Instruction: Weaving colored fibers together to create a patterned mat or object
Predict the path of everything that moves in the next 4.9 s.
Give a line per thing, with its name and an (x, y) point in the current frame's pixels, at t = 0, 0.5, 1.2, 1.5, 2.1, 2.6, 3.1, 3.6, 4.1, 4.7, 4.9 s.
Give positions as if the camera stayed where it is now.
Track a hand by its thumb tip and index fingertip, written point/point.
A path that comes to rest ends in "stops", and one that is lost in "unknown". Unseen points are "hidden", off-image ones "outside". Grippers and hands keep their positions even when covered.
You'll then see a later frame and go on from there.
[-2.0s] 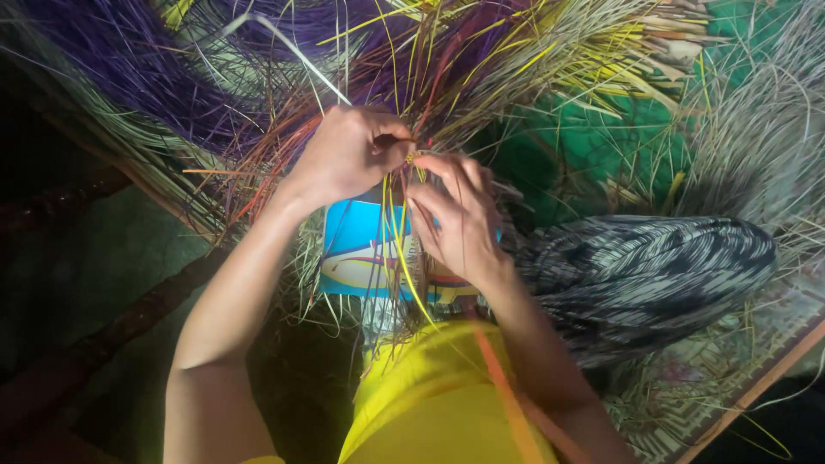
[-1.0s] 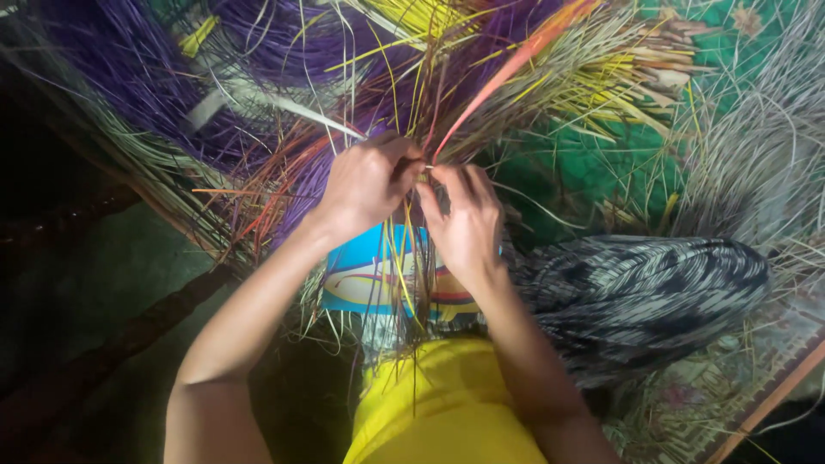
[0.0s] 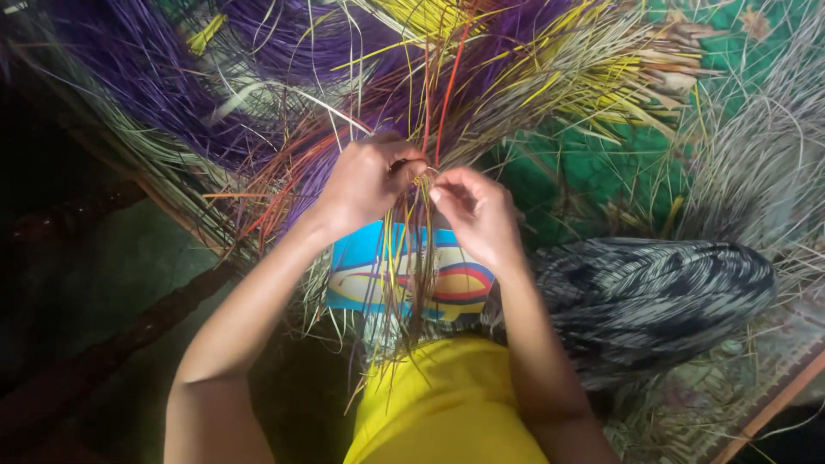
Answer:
left hand: (419, 166)/(424, 162) (428, 181)/(421, 182) (419, 170)/(414, 166) (426, 165)/(414, 163) (420, 160)/(420, 159) (423, 161)/(419, 166) (425, 158)/(419, 163) (426, 163)/(424, 158) (423, 157)/(424, 160) (423, 168)/(421, 168) (422, 165)/(421, 163)
right hand: (434, 194)/(432, 188) (440, 172)/(438, 166) (426, 165)/(429, 150) (426, 159)/(428, 146) (434, 155)/(433, 144) (424, 183)/(412, 180) (442, 168)/(430, 162) (438, 154)/(436, 145) (421, 175)/(434, 160) (441, 165)/(438, 158) (436, 169)/(434, 154)

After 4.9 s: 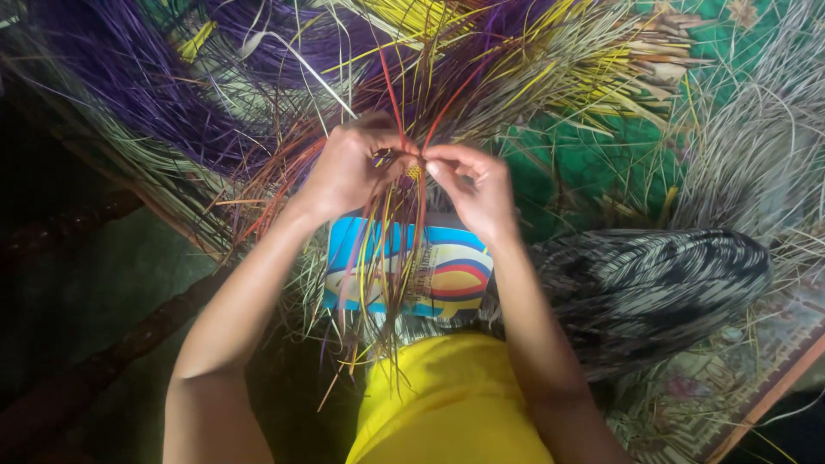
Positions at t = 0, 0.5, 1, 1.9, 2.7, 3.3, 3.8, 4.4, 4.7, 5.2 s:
right hand: (427, 166)/(424, 152) (430, 160)/(428, 141) (439, 153)/(431, 146) (421, 174)/(412, 177) (441, 166)/(438, 157) stops

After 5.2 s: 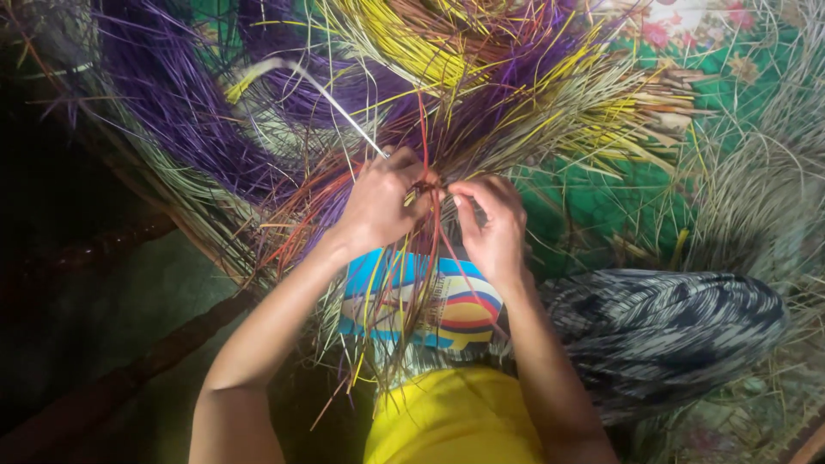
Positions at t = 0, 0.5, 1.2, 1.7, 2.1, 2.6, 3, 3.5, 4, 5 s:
multicolored woven fiber strip with loose ends: (432, 206) (430, 204) (433, 204) (433, 201) (433, 195) (431, 194) (440, 198) (439, 202) (434, 221) (456, 225)
left hand: (433, 197)/(433, 190) (431, 189)/(432, 187) (430, 195)/(435, 188) (430, 186)/(434, 177) (436, 176)/(433, 171) (439, 176)/(441, 166) (444, 182)/(446, 168) (435, 181)/(431, 179) (426, 206)/(399, 172) (446, 218)/(443, 220)
right hand: (456, 196)/(450, 190) (457, 193)/(454, 184) (459, 179)/(449, 179) (454, 181)/(449, 174) (456, 171)/(453, 167) (466, 172)/(484, 156) (450, 181)/(452, 169) (450, 183)/(450, 182) (447, 206)/(444, 191) (427, 215)/(436, 189)

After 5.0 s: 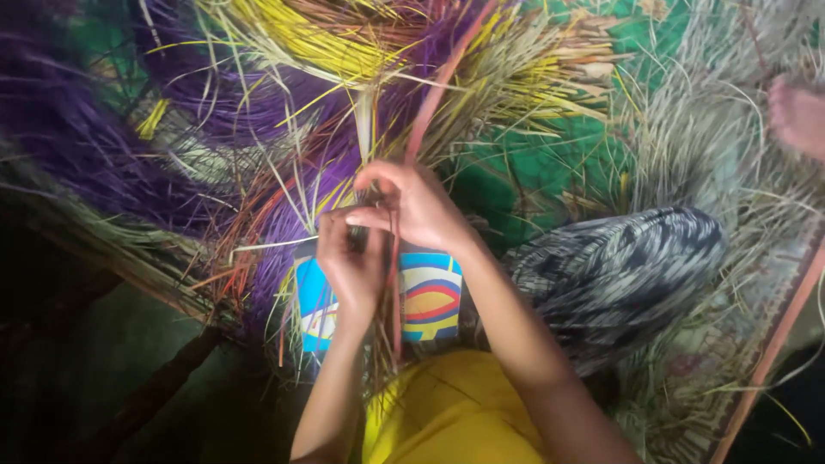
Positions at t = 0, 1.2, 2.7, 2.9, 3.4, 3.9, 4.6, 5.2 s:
multicolored woven fiber strip with loose ends: (387, 219) (369, 222) (348, 225) (341, 225) (371, 236) (349, 232) (396, 220) (380, 225)
left hand: (375, 215)/(371, 218) (376, 216)/(358, 221) (361, 209)/(341, 192) (351, 212)/(329, 195) (383, 236)/(370, 218) (355, 232)/(349, 211) (401, 220)/(389, 201) (389, 222)/(369, 202)
right hand: (355, 216)/(359, 188) (424, 186)/(429, 180) (380, 176)/(388, 162) (388, 221)/(390, 218) (393, 237)/(369, 224) (422, 217)/(407, 201) (366, 169)/(354, 166) (359, 171)/(357, 175)

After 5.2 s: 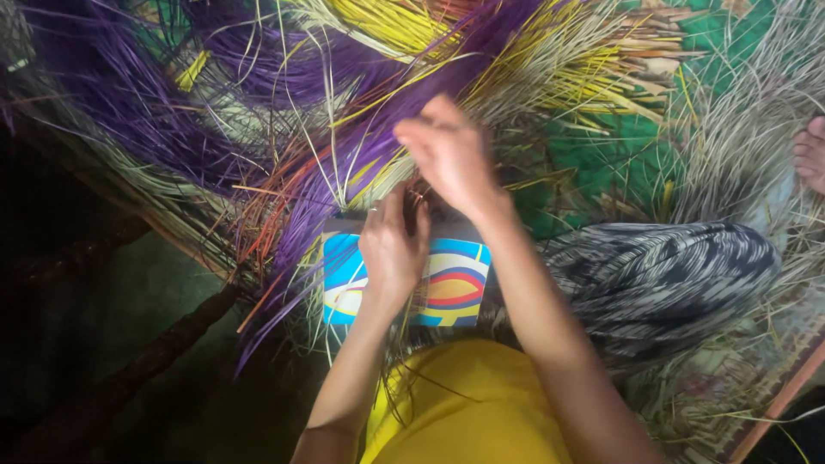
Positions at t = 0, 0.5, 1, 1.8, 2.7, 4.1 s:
multicolored woven fiber strip with loose ends: (415, 206) (428, 215) (436, 198) stops
single purple fiber strand: hidden (396, 186) (381, 168) (352, 113) hidden hidden
single pale fiber strand: hidden hidden hidden hidden (421, 172) (403, 152)
left hand: (426, 205)/(409, 182) (412, 194)/(415, 199) (377, 169)/(387, 163) (359, 115)/(368, 106) (418, 183)/(414, 168) (360, 82)/(356, 72)
right hand: (404, 149)/(401, 153) (444, 211)/(432, 207) (521, 232)/(511, 224) (497, 148)/(495, 131) (429, 175)/(424, 179) (470, 210)/(465, 209)

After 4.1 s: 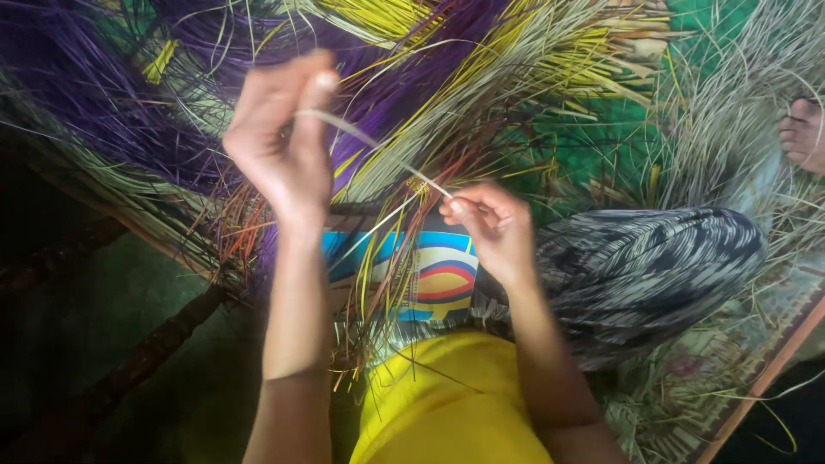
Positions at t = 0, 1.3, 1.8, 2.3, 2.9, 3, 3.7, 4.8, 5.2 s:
multicolored woven fiber strip with loose ends: (424, 191) (409, 187) (388, 178) (392, 173) (392, 176) (389, 176) (397, 162) (392, 169) (392, 172)
single pale fiber strand: (380, 147) (426, 171) (390, 150) (395, 149) (401, 146) (399, 146) (408, 138) (518, 201) (511, 211)
left hand: (327, 73)/(322, 63) (424, 164)/(425, 161) (382, 146)/(383, 147) (380, 150)/(390, 146) (387, 145)/(394, 151) (384, 143)/(392, 150) (391, 132)/(398, 141) (390, 141)/(395, 144) (389, 145)/(398, 145)
right hand: (455, 204)/(450, 204) (436, 186)/(444, 164) (402, 161)/(398, 147) (406, 151)/(394, 129) (410, 154)/(382, 164) (411, 153)/(382, 160) (427, 142)/(412, 123) (399, 157)/(397, 144) (410, 150)/(387, 160)

